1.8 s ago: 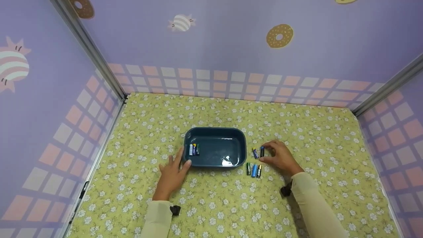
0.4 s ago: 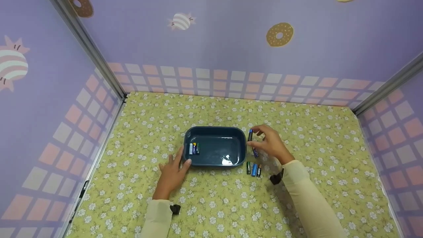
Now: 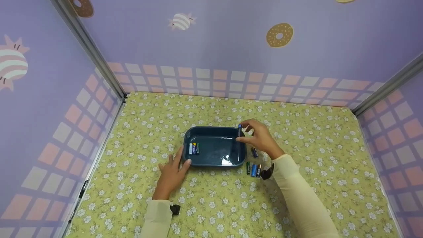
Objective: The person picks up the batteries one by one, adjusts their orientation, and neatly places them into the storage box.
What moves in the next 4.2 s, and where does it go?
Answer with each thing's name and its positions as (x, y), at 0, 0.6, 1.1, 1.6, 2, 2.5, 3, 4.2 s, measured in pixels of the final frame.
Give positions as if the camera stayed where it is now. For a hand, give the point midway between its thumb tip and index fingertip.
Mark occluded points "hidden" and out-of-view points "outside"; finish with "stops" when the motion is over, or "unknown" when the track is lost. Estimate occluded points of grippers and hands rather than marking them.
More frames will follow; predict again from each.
black and dark blue battery: (239, 131) (219, 132) (207, 136) (202, 141) (200, 146) stops
right hand: (235, 129) (215, 131) (204, 135) (199, 140) (197, 143) (198, 144) (197, 145) (207, 130)

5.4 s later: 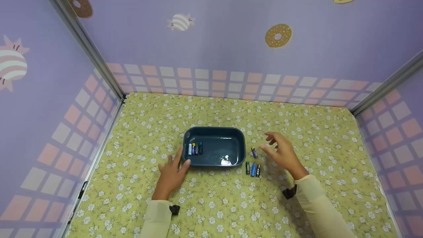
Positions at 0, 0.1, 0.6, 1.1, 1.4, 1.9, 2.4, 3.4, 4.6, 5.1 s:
black battery with copper tip: (258, 171) (258, 171) (258, 171) (258, 171) (258, 170) (259, 170) (258, 170) (259, 164) (237, 138) (221, 136)
right hand: (259, 137) (259, 141) (255, 160) (256, 166) (255, 168) (255, 170) (255, 169) (255, 164) (233, 138) (218, 135)

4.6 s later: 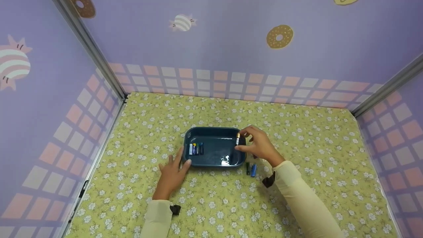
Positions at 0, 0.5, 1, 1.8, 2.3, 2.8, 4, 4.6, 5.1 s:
black battery with copper tip: (238, 139) (222, 136) (211, 138) (206, 145) (204, 147) stops
right hand: (234, 139) (219, 136) (208, 138) (204, 144) (202, 146) (201, 146) (205, 144) (229, 127) (249, 126)

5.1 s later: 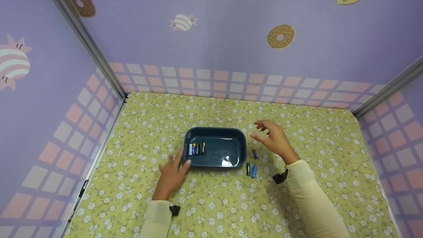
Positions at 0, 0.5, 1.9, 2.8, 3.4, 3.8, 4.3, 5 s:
purple battery with yellow tip: (254, 154) (254, 154) (255, 153) (255, 151) (253, 137) (243, 132) (224, 130) (210, 137)
right hand: (249, 127) (255, 139) (250, 151) (251, 149) (247, 136) (237, 131) (219, 129) (206, 135)

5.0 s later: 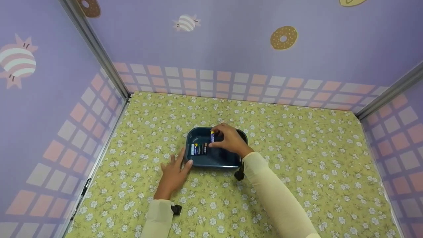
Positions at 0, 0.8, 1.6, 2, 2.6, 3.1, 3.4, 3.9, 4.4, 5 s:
purple battery with yellow tip: (212, 137) (209, 144) (209, 147) stops
right hand: (208, 135) (205, 142) (204, 146) (204, 147) (211, 137) (235, 128) (248, 133) (257, 152) (255, 166) (252, 171)

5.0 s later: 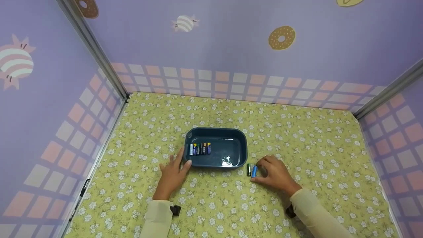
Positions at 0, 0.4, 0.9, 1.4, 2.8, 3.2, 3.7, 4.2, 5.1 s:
bright blue battery: (254, 171) (255, 171) (256, 166) (253, 151) (216, 141) (212, 143) (212, 146) stops
right hand: (251, 170) (251, 171) (254, 164) (250, 150) (213, 140) (210, 142) stops

